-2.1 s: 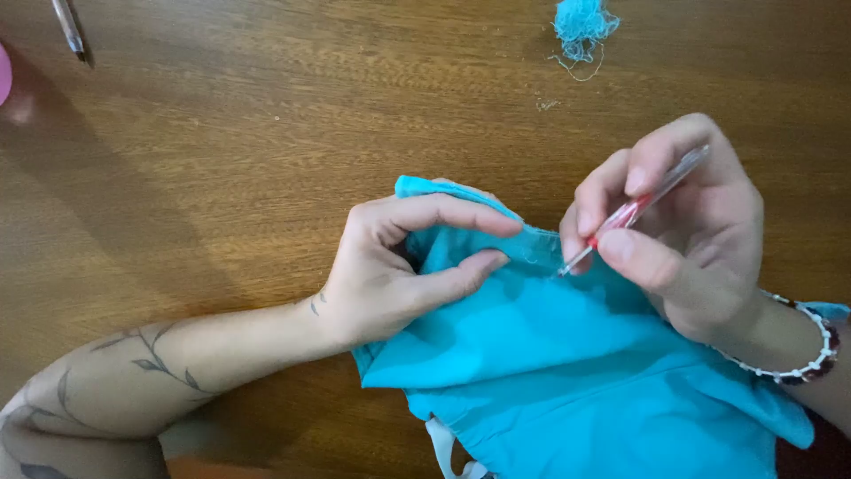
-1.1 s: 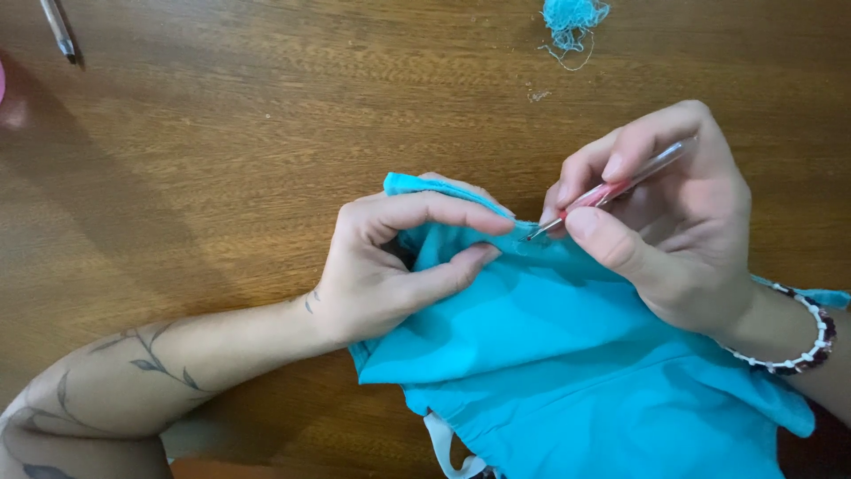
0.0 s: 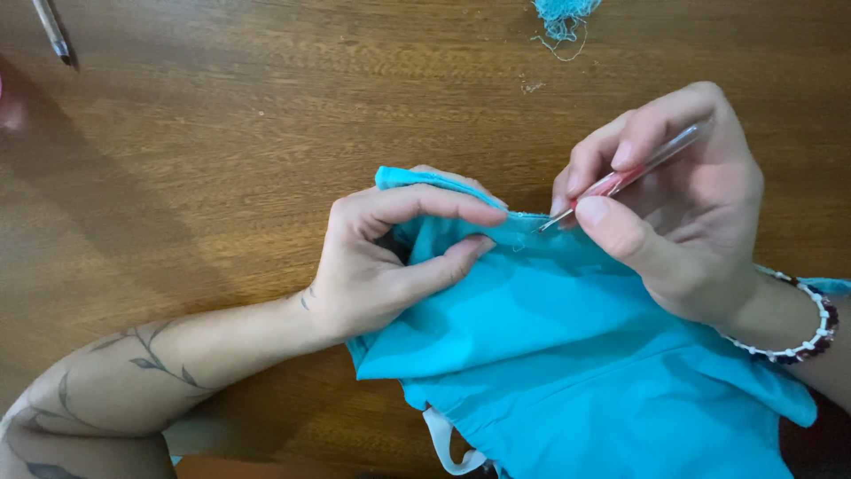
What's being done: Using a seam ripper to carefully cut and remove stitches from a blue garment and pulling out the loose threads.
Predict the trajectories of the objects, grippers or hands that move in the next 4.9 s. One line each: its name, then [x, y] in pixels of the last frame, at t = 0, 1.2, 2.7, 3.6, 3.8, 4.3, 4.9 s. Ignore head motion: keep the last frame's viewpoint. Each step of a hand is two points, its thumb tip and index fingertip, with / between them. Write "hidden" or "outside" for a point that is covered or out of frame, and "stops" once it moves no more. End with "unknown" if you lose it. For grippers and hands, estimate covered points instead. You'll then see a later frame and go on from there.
turquoise blue garment: [578, 355] [579, 357] [576, 360] [575, 364] [575, 364] [590, 390] [570, 377]
red and clear seam ripper: [620, 178] [614, 177] [595, 177] [610, 206] [625, 208] [646, 194] [609, 189]
left hand: [486, 245]/[494, 218] [487, 248]/[495, 221] [486, 245]/[495, 227] [483, 243]/[494, 220] [483, 244]/[490, 212] [537, 276]/[516, 254] [499, 286]/[519, 272]
right hand: [585, 202]/[631, 163] [575, 201]/[619, 161] [563, 208]/[591, 163] [575, 233]/[593, 202] [589, 233]/[606, 204] [608, 212]/[643, 179] [585, 204]/[602, 143]

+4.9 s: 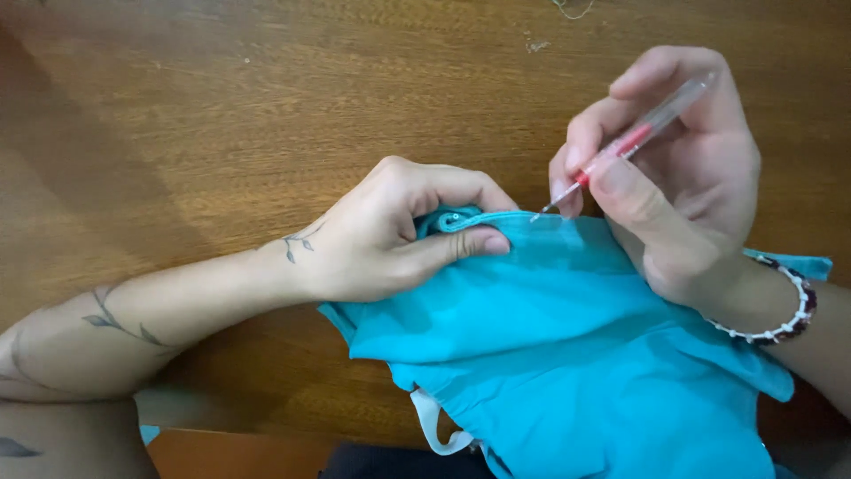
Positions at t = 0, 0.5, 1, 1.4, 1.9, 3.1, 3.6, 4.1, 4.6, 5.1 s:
turquoise blue garment: [574, 346] [553, 333] [548, 334] [549, 334] [550, 335] [550, 336] stops
red and clear seam ripper: [625, 146] [642, 156] [638, 171] [633, 173] [625, 171] [613, 160] [617, 164] [589, 163] [579, 170] [572, 197]
left hand: [503, 249]/[523, 238] [503, 253]/[520, 235] [491, 225]/[526, 226] [488, 221]/[524, 230] [485, 220]/[521, 230] [490, 234]/[519, 228] [489, 233]/[519, 228] [491, 233]/[521, 228] [491, 244]/[520, 237] [491, 234]/[517, 237]
right hand: [599, 163]/[621, 97] [624, 185]/[633, 134] [595, 206]/[652, 126] [589, 203]/[645, 135] [584, 203]/[636, 136] [587, 190]/[620, 125] [581, 194]/[624, 129] [571, 192]/[587, 131] [569, 185]/[552, 135] [560, 222]/[579, 188]

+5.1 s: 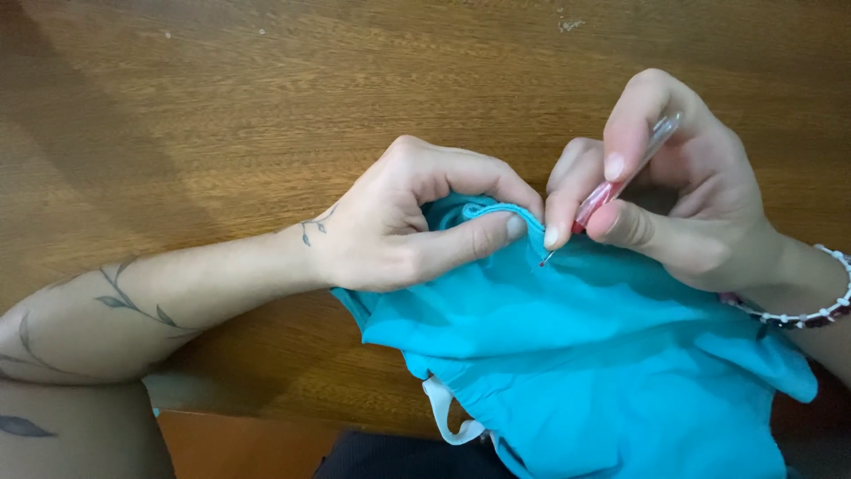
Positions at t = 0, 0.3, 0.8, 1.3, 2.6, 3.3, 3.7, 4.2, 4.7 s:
turquoise blue garment: [582, 342] [580, 347] [582, 350] [579, 345] [585, 343] [612, 359] [629, 372] [616, 356] [591, 326]
red and clear seam ripper: [610, 190] [585, 231] [597, 254] [609, 274] hidden hidden hidden outside [656, 148]
loose blue thread strand: hidden hidden hidden hidden [617, 231] outside hidden hidden hidden
left hand: [521, 228]/[546, 231] [521, 207]/[544, 209] [531, 221]/[536, 230] [527, 217]/[535, 228] [528, 211]/[531, 214] [546, 249]/[541, 235] [549, 256]/[521, 252] [530, 209]/[533, 213] [521, 203]/[535, 208]
right hand: [597, 216]/[619, 181] [569, 259]/[595, 225] [717, 177]/[686, 174] [543, 253]/[556, 244] [658, 226]/[654, 240] outside outside outside/[838, 99] [622, 187]/[631, 138]

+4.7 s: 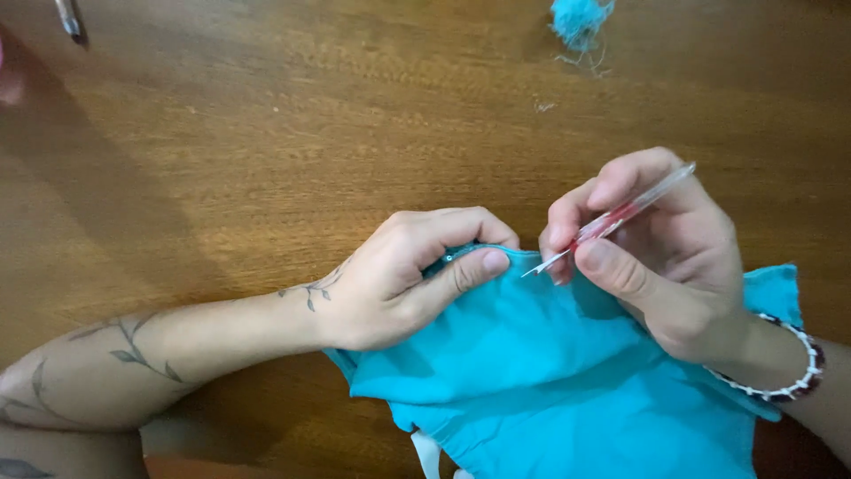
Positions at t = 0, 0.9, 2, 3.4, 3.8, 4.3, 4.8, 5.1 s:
turquoise blue garment: [565, 375] [549, 353] [538, 353] outside outside outside outside outside
red and clear seam ripper: [613, 218] [654, 245] [647, 230] [693, 404] [669, 387] [695, 446] [681, 426] [678, 422]
left hand: [500, 263]/[515, 265] [495, 260]/[524, 266] [487, 252]/[498, 271] outside outside outside/[462, 425] [546, 475]/[467, 427] [546, 473]/[476, 429]
right hand: [587, 250]/[592, 209] [625, 271]/[624, 245] [648, 228]/[646, 214] [656, 342]/[647, 439] [613, 448]/[623, 418] [660, 471]/[695, 425] [646, 445]/[686, 403] [640, 444]/[684, 399]

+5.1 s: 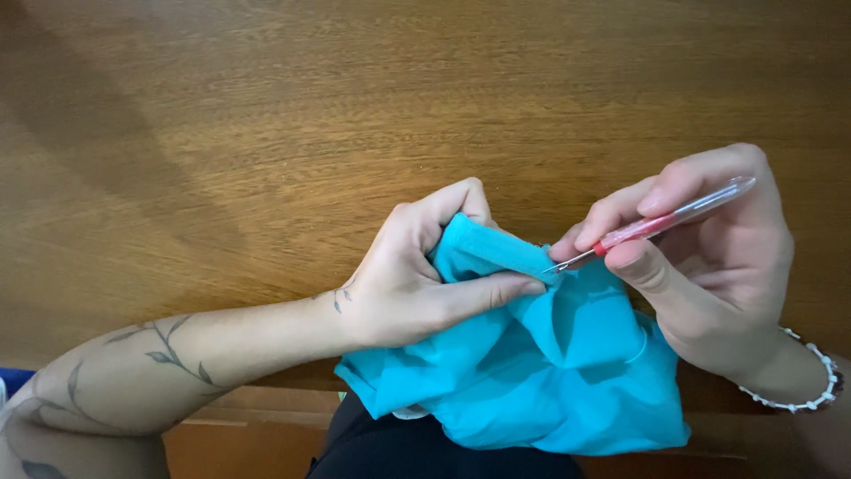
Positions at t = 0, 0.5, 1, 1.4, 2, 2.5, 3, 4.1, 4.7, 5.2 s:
red and clear seam ripper: [650, 225] [629, 227] [600, 251] [650, 224] [646, 224] [633, 227] [648, 227] [617, 221] [653, 236] [648, 233]
right hand: [617, 251]/[655, 205] [604, 249]/[630, 211] [600, 263]/[581, 250] [617, 247]/[655, 204] [608, 245]/[648, 208] [610, 248]/[637, 205] [611, 242]/[651, 208] [606, 237]/[613, 204] [610, 251]/[654, 218] [606, 249]/[651, 218]

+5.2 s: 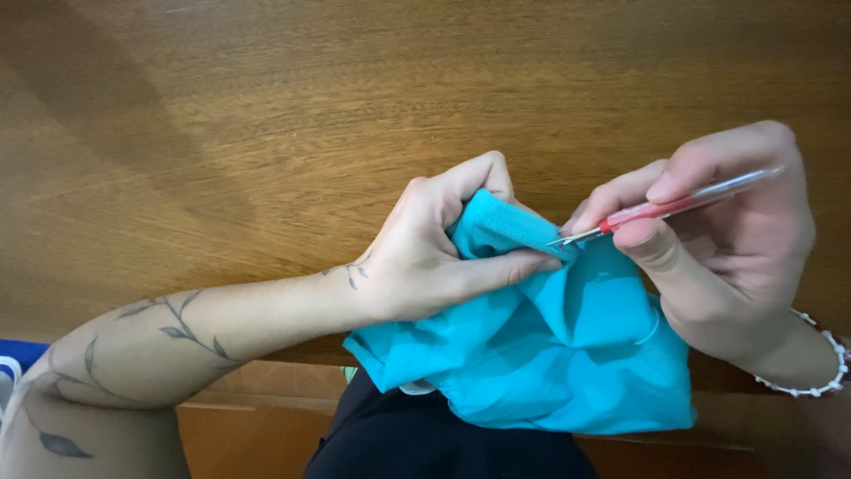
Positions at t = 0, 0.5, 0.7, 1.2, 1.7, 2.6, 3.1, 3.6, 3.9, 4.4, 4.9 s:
turquoise blue garment: [532, 333] [533, 335] [533, 336] [539, 375] [520, 280] [529, 256] [533, 260] [526, 272] [528, 277] [523, 286] [525, 276]
red and clear seam ripper: [666, 206] [647, 198] [652, 195] [690, 195] [691, 73] [681, 71] [667, 78] [624, 102] [620, 105] [647, 87] [683, 89]
left hand: [549, 267]/[492, 233] [550, 266]/[490, 233] [550, 266]/[490, 233] [556, 265]/[489, 231] [557, 185]/[490, 146] [563, 169]/[495, 127] [563, 175]/[504, 128] [557, 177]/[501, 135] [562, 180]/[503, 139] [563, 191]/[510, 151] [557, 190]/[500, 133]
right hand: [622, 223]/[670, 190] [619, 221]/[644, 184] [624, 215]/[654, 182] [663, 213]/[690, 178] [644, 116]/[685, 63] [649, 94]/[674, 59] [642, 97]/[664, 68] [623, 100]/[624, 93] [621, 99]/[620, 97] [668, 77]/[644, 60] [671, 111]/[666, 85]

